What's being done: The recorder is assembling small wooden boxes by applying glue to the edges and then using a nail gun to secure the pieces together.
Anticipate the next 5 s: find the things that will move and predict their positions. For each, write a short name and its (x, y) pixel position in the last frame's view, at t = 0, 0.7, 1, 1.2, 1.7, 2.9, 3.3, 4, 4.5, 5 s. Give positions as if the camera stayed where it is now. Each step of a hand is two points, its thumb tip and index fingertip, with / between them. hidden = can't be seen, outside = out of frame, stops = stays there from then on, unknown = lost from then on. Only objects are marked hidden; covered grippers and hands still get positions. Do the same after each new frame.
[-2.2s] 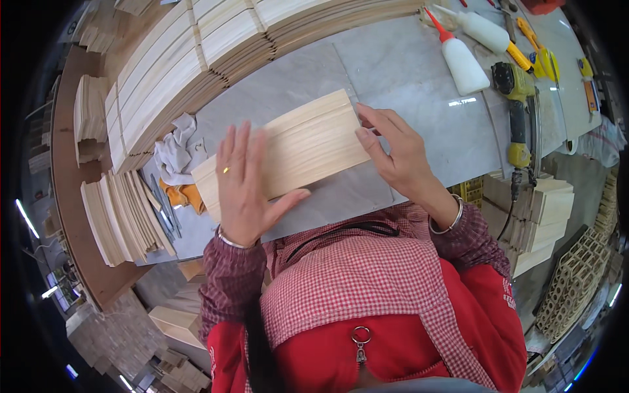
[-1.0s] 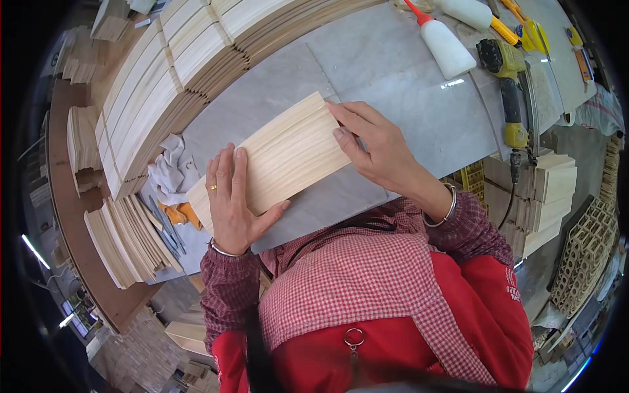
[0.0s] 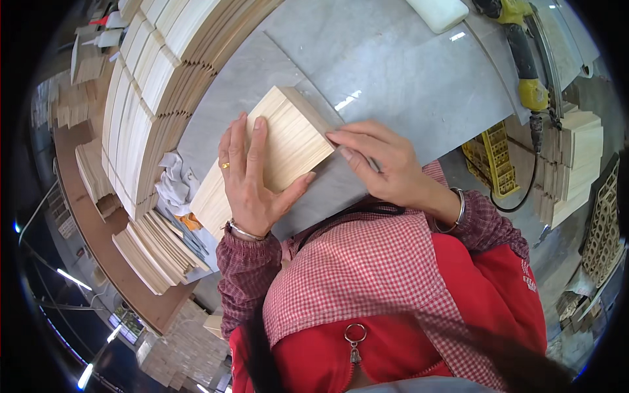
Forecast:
light wooden box panel: (267, 157) (251, 177) (278, 147) (291, 124) (276, 152) (260, 169) stops
yellow pneumatic nail gun: (511, 18) (511, 18) (511, 18) (511, 18) hidden (408, 128) (322, 56) (314, 43) (348, 51) (350, 71)
left hand: (313, 173)/(267, 120) (320, 164)/(265, 116) (328, 143)/(277, 102) (324, 134)/(285, 99) (331, 140)/(283, 99) (321, 152)/(264, 109) (322, 154)/(265, 110) (324, 158)/(268, 113) stops
right hand: (350, 153)/(334, 132) (313, 106)/(303, 91) (333, 81)/(331, 64) (340, 70)/(342, 50) (398, 42)/(399, 23) (448, 199)/(454, 162) (392, 134)/(402, 97) (391, 98)/(363, 40) (415, 68)/(391, 38) (412, 97)/(403, 68)

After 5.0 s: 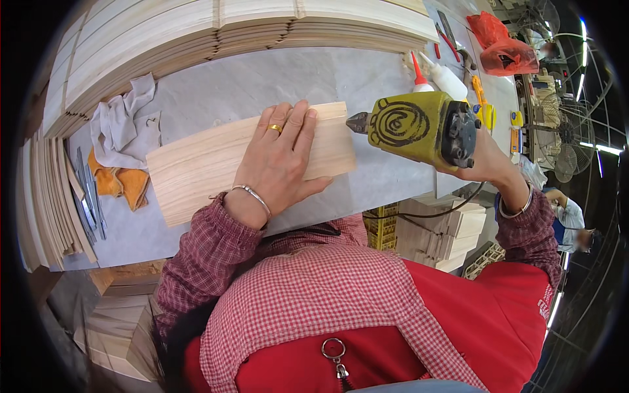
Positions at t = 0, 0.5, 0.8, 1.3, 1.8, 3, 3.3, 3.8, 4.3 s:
light wooden box panel: (255, 159) (254, 160) (257, 156) (255, 155) (256, 151) (246, 156) (247, 153) (238, 162) (234, 165)
yellow pneumatic nail gun: (423, 131) (416, 139) (435, 164) (425, 177) (431, 176) (359, 210) (361, 209) (373, 126) (350, 99)
left hand: (324, 173)/(315, 113) (323, 175)/(314, 114) (322, 170)/(315, 111) (323, 168)/(314, 110) (228, 195)/(221, 123) (241, 192)/(239, 136) (241, 193)/(240, 135) (244, 198)/(229, 131) (245, 201)/(231, 134)
right hand: (434, 157)/(438, 143) (438, 161)/(441, 148) (434, 212)/(433, 186) (424, 228)/(422, 200) (427, 226)/(426, 203) (352, 270)/(352, 230) (350, 272)/(351, 237) (357, 213)/(358, 181) (337, 181)/(338, 151)

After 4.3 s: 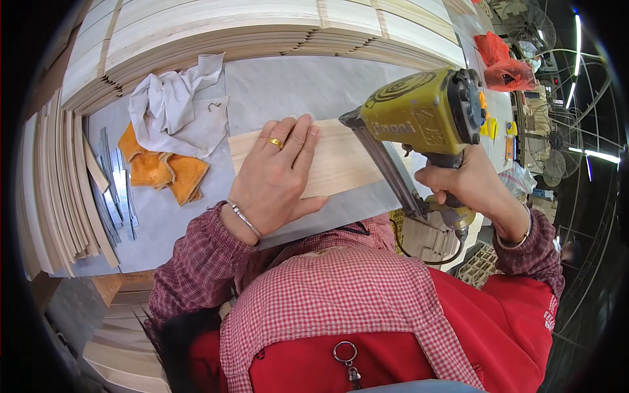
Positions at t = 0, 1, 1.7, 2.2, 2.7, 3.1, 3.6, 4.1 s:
light wooden box panel: (314, 160) (312, 155) (318, 153) (324, 154) (324, 156) (319, 152) (310, 151) (307, 149)
yellow pneumatic nail gun: (423, 115) (420, 109) (345, 81) (338, 100) (347, 105) (345, 120) (371, 124) (353, 181)
left hand: (318, 195)/(317, 131) (341, 187)/(311, 138) (346, 188)/(318, 143) (346, 188)/(319, 148) (345, 188)/(324, 152) (335, 185)/(327, 165) (335, 209)/(336, 192) (331, 218)/(335, 207)
right hand: (426, 176)/(419, 155) (435, 168)/(429, 148) (377, 131)/(355, 98) (384, 142)/(357, 113) (395, 148)/(370, 126) (393, 164)/(368, 132) (417, 186)/(391, 146) (389, 228)/(363, 184)

